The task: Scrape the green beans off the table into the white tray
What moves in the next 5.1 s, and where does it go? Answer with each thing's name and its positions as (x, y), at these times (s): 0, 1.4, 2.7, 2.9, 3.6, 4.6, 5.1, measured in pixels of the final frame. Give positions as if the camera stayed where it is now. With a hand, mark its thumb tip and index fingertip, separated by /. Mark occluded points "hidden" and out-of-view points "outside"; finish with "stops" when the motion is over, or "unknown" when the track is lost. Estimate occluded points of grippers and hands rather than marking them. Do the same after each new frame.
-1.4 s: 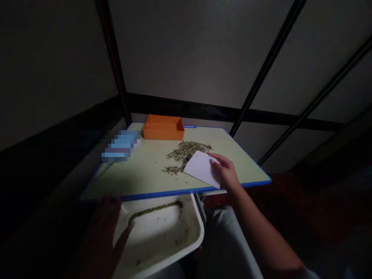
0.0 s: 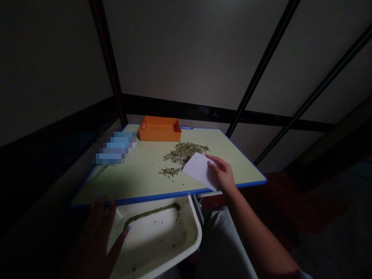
white plastic scraper: (201, 170) (182, 180) (189, 174) stops
right hand: (208, 163)/(206, 157) (190, 170)/(187, 164) (197, 165)/(195, 159) stops

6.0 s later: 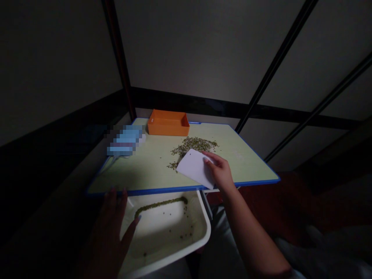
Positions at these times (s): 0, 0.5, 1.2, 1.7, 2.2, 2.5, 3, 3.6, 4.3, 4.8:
white plastic scraper: (195, 167) (192, 168) (193, 176) (189, 168) (183, 175) (192, 167) (206, 161) (204, 164) stops
right hand: (204, 159)/(201, 153) (200, 160)/(197, 154) (199, 166)/(196, 160) (196, 160)/(194, 153) (187, 164)/(184, 159) (202, 158)/(199, 151) (217, 155)/(215, 150) (212, 157)/(210, 152) stops

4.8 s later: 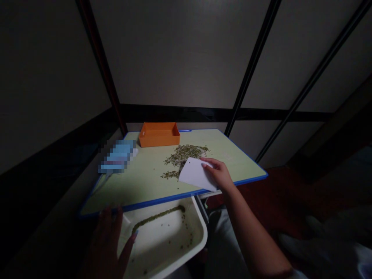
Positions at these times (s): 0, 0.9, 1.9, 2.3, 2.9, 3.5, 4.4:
white plastic scraper: (197, 174) (195, 184) (196, 167) (189, 173) (186, 174) stops
right hand: (203, 164)/(200, 160) (198, 172)/(194, 168) (203, 160)/(200, 155) (196, 164)/(193, 159) (193, 165)/(190, 160) stops

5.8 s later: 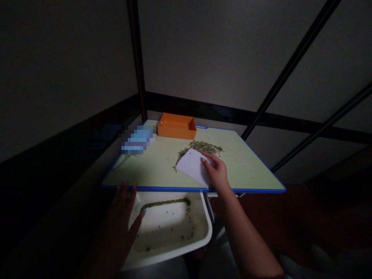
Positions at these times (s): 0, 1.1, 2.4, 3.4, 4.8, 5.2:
white plastic scraper: (194, 167) (192, 166) (193, 165) (191, 165) (181, 153) (180, 154)
right hand: (203, 159)/(201, 153) (201, 159)/(199, 153) (203, 157)/(201, 152) (201, 158)/(200, 153) (190, 147)/(187, 141) (188, 147)/(185, 141)

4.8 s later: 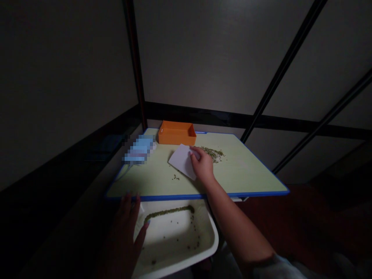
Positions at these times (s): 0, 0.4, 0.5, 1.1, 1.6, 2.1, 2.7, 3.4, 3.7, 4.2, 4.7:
white plastic scraper: (183, 160) (182, 161) (182, 162) (180, 164) (179, 167) (194, 171) (192, 171) (189, 173) (189, 174) (189, 178) (190, 183)
right hand: (191, 154)/(188, 148) (190, 154)/(186, 149) (189, 154)/(186, 149) (187, 157)/(183, 152) (187, 158)/(183, 153) (203, 164)/(199, 158) (200, 164)/(197, 158) (197, 165)/(193, 159) (196, 165)/(192, 160) (196, 169)/(191, 163) (195, 171)/(190, 166)

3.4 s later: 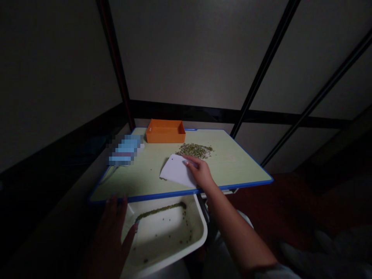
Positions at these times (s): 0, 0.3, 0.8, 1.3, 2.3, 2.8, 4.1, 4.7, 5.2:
white plastic scraper: (178, 170) (178, 172) (178, 176) (178, 180) (196, 162) (165, 160) (161, 167) (164, 173) (169, 179)
right hand: (186, 162)/(182, 156) (185, 162)/(181, 157) (184, 166)/(180, 161) (183, 169)/(179, 164) (204, 158)/(203, 153) (174, 150)/(171, 145) (165, 159)/(161, 154) (168, 162)/(164, 158) (174, 169)/(169, 164)

